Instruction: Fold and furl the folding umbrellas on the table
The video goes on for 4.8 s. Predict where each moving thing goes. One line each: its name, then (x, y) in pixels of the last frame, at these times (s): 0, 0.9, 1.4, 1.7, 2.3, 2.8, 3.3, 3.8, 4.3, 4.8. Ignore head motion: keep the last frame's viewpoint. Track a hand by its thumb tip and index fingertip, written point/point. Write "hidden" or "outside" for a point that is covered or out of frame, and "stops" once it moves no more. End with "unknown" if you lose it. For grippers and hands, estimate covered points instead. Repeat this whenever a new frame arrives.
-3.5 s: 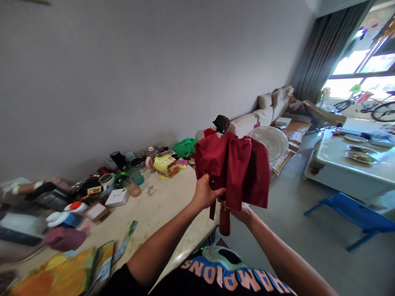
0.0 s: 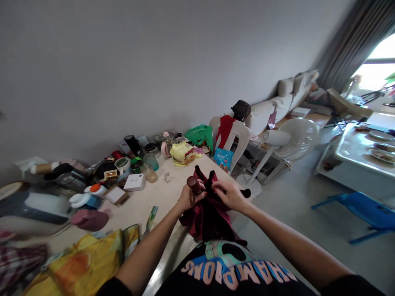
maroon folding umbrella: (208, 210) (208, 203) (209, 197) (209, 199) (210, 198) (210, 199) (209, 198) stops
left hand: (206, 193)/(204, 189) (206, 185)/(205, 181) (205, 180)/(204, 179) (207, 183)/(206, 182) (208, 181)/(206, 179) (206, 180)/(205, 178) (204, 180)/(204, 178) (207, 179)/(207, 177) (213, 185)/(210, 181) (208, 179)/(206, 178)
right hand: (217, 188)/(213, 186) (214, 191)/(205, 187) (217, 174)/(213, 175) (230, 180)/(224, 171) (231, 193)/(224, 191) (229, 194)/(224, 192) (231, 191)/(228, 189) (218, 197)/(219, 198) (211, 187)/(211, 189) (226, 197)/(228, 200)

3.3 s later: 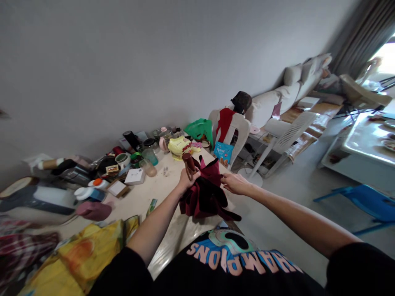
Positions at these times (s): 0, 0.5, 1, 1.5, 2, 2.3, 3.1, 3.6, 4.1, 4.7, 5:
left hand: (199, 174)/(199, 172) (202, 173)/(202, 171) (207, 179)/(204, 175) (203, 173)/(201, 172) (204, 170)/(203, 170) (203, 170)/(202, 169) (203, 173)/(202, 173) (206, 175)/(206, 174) (205, 174)/(204, 174) (204, 178)/(203, 178) (201, 180)/(200, 180)
right hand: (225, 184)/(223, 183) (212, 191)/(213, 192) (205, 181)/(206, 183) (219, 190)/(221, 193) (209, 203)/(212, 201) (216, 201)/(221, 202) (226, 187)/(226, 186) (220, 173)/(219, 176) (220, 180)/(215, 183) (236, 192)/(231, 198) (237, 190)/(224, 190)

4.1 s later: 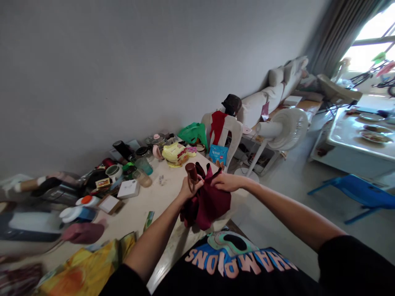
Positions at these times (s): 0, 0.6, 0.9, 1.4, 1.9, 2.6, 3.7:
maroon folding umbrella: (204, 200) (203, 200) (202, 201) (202, 199) (200, 196) (201, 197) (184, 195)
left hand: (203, 181)/(202, 180) (202, 185)/(200, 185) (199, 188)/(198, 187) (196, 184)/(194, 183) (198, 180)/(195, 180) (197, 181)/(195, 181) (176, 181)/(175, 181)
right hand: (218, 185)/(214, 189) (235, 197)/(232, 204) (236, 195)/(223, 196) (230, 192)/(228, 194) (215, 210)/(209, 206) (224, 194)/(219, 191) (208, 197)/(209, 201)

